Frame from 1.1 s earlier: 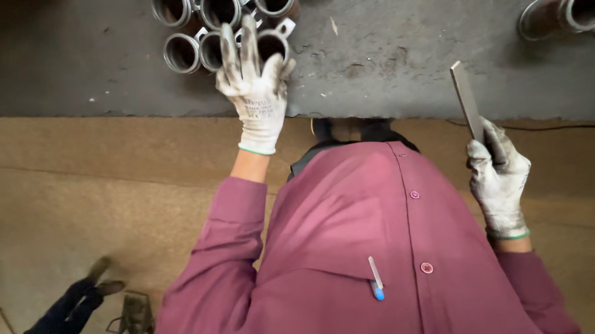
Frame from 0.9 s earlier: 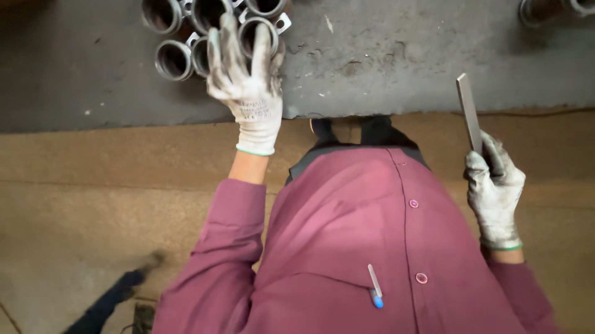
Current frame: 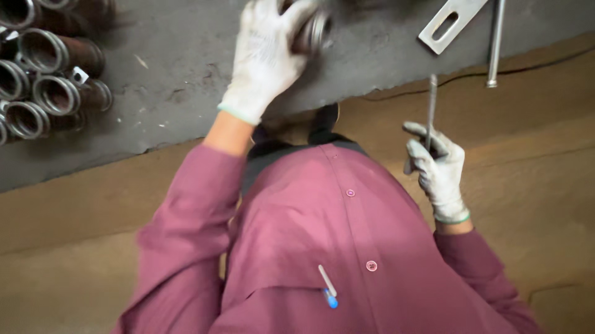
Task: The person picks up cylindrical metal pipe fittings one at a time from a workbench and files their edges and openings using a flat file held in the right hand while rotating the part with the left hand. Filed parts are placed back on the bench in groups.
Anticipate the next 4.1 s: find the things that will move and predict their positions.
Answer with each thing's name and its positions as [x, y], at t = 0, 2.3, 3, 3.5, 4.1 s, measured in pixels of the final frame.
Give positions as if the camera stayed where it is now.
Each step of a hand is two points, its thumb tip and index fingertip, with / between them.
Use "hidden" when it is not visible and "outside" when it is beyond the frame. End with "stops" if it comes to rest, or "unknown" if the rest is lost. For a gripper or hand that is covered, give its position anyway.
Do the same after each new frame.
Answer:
flat metal file: [431, 116] [306, 73] [300, 60] [302, 84] [358, 113]
metal pipe fitting with tab: [307, 32] [289, 68] [281, 74] [294, 68] [291, 54]
left hand: [300, 52]/[304, 6] [285, 82]/[279, 57] [275, 95]/[277, 49] [287, 87]/[283, 68] [292, 73]/[281, 44]
right hand: [411, 141]/[409, 126] [319, 96]/[315, 73] [324, 89]/[323, 61] [336, 133]/[323, 100] [372, 152]/[381, 124]

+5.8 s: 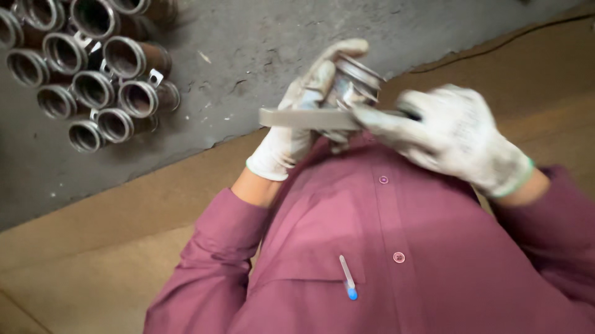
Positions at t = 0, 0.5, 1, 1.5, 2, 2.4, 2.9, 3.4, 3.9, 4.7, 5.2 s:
flat metal file: [313, 119] [364, 115] [338, 92] [290, 103] [385, 118] [367, 113] [307, 115] [357, 110] [332, 117] [352, 111] [382, 91]
metal pipe fitting with tab: [350, 95] [329, 95] [331, 70] [372, 89] [325, 92] [333, 94] [358, 94] [344, 91] [344, 94] [322, 90] [307, 74]
left hand: [327, 59]/[362, 43] [288, 64]/[331, 31] [320, 53]/[351, 32] [336, 62]/[370, 43] [299, 64]/[340, 41] [318, 62]/[348, 42] [340, 59]/[364, 50] [318, 63]/[351, 53] [336, 71]/[350, 39] [297, 56]/[336, 40] [269, 68]/[296, 31]
right hand: [405, 142]/[376, 119] [415, 121]/[383, 100] [417, 137]/[392, 101] [400, 130]/[362, 106] [433, 148]/[416, 117] [413, 128]/[382, 99] [402, 145]/[378, 115] [410, 135]/[383, 102] [401, 136]/[372, 102] [412, 131]/[389, 104] [429, 120]/[410, 86]

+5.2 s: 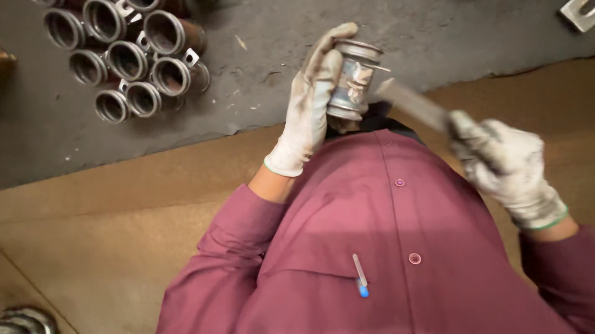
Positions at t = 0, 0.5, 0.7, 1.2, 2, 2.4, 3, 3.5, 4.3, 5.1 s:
flat metal file: [416, 106] [437, 86] [401, 108] [438, 53] [425, 74] [369, 69] [425, 36] [423, 66] [372, 65] [454, 54]
metal pipe fitting with tab: [353, 81] [349, 83] [344, 81] [327, 101] [323, 100] [336, 97] [333, 96] [327, 88] [333, 91] [350, 95]
left hand: [321, 72]/[347, 36] [317, 62]/[345, 37] [308, 60]/[347, 37] [291, 81]/[354, 56] [286, 78]/[344, 61] [298, 75]/[353, 93] [296, 75]/[356, 113] [289, 75]/[347, 110] [296, 77]/[360, 106] [311, 74]/[368, 112]
right hand: [458, 140]/[447, 105] [471, 131]/[468, 97] [437, 136]/[439, 106] [455, 99]/[466, 70] [452, 112]/[461, 77] [429, 112]/[428, 83] [453, 86]/[448, 35] [431, 106]/[436, 79] [438, 100]/[422, 81] [451, 102]/[463, 69]

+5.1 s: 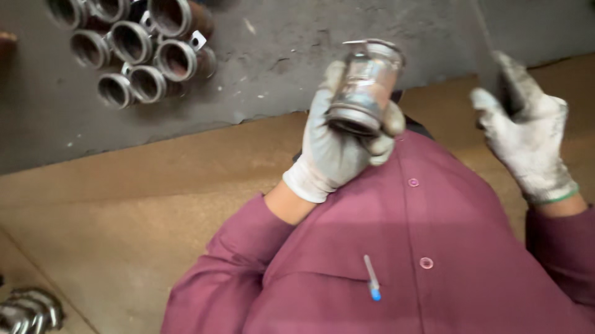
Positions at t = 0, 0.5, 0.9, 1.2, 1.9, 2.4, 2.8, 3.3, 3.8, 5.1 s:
flat metal file: [480, 46] [465, 23] outside outside outside [489, 2] [422, 39] [418, 3] outside [416, 100]
metal pipe fitting with tab: [366, 87] [348, 88] [260, 37] outside stops
metal pipe fitting with tab: hidden hidden hidden hidden outside [382, 25] [380, 25] [381, 24] [378, 27] [368, 54]
left hand: [324, 64]/[385, 106] [315, 83]/[358, 79] [275, 50]/[261, 51] [228, 5]/[213, 7] outside [363, 50]/outside [361, 42]/outside [359, 46]/outside [357, 48]/outside [343, 34]/[376, 32]
right hand: [474, 99]/[489, 63] [461, 79]/[474, 47] [469, 35]/[483, 12] [464, 39]/[484, 15] [467, 31]/[491, 7] [472, 37]/[494, 14] [442, 102]/[451, 63] [430, 62]/[438, 16] [430, 49]/outside [454, 148]/[453, 104]

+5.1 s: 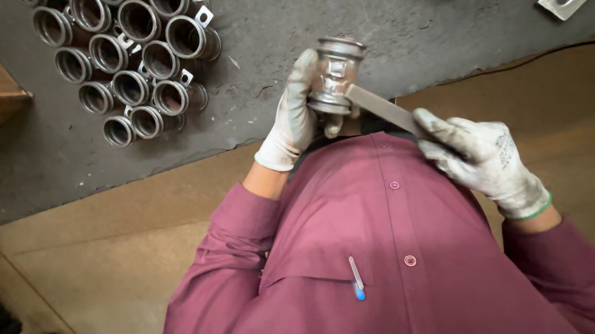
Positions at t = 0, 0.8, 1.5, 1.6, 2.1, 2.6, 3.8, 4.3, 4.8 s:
flat metal file: [386, 110] [421, 97] [517, 33] [463, 48] [441, 12] outside [431, 0] [431, 7] [430, 7]
metal pipe fitting with tab: [335, 76] [352, 96] [341, 105] [342, 104] [272, 122] [200, 121] hidden outside outside
left hand: [308, 62]/[340, 56] [328, 63]/[376, 60] [316, 78]/[351, 50] [328, 89]/[340, 47] [239, 111]/[290, 64] [209, 150]/[217, 73] unknown
right hand: [427, 150]/[417, 110] [479, 117]/[462, 92] [520, 85]/[531, 62] [478, 97]/[488, 68] [458, 48]/[472, 34] [465, 22]/[482, 31] [440, 37]/[468, 36] [436, 38]/[459, 51] [436, 40]/[463, 41]

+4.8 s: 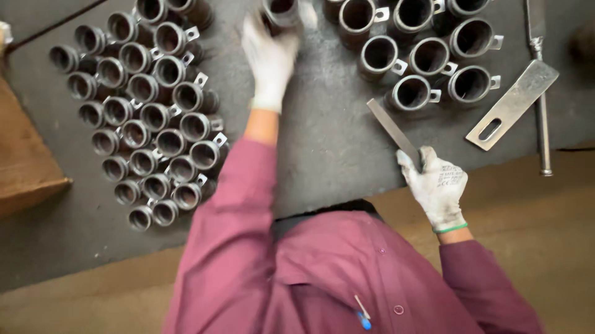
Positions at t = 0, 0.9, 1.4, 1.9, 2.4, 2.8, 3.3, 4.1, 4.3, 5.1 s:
flat metal file: [393, 132] [335, 161] [318, 142] [314, 145] [325, 164] [329, 145] [382, 181] [312, 200] [342, 203] [310, 198]
metal pipe fitting with tab: [281, 15] [322, 166] [324, 165] [318, 167] [315, 169] [314, 166] [314, 186] [341, 197] [326, 188] [343, 196]
left hand: [297, 11]/outside [318, 179]/[312, 146] [315, 180]/[315, 148] [309, 179]/[311, 150] [310, 180]/[305, 151] [312, 181]/[304, 153] [283, 177]/[317, 184] [325, 197]/[333, 191] [301, 183]/[325, 194] [321, 191]/[332, 179]
right hand: [399, 156]/[421, 157] [370, 196]/[361, 170] [356, 181]/[346, 157] [352, 182]/[344, 163] [354, 197]/[348, 172] [355, 171]/[358, 147] [398, 208]/[398, 189] [378, 236]/[355, 209] [386, 224]/[363, 199] [373, 228]/[352, 206]

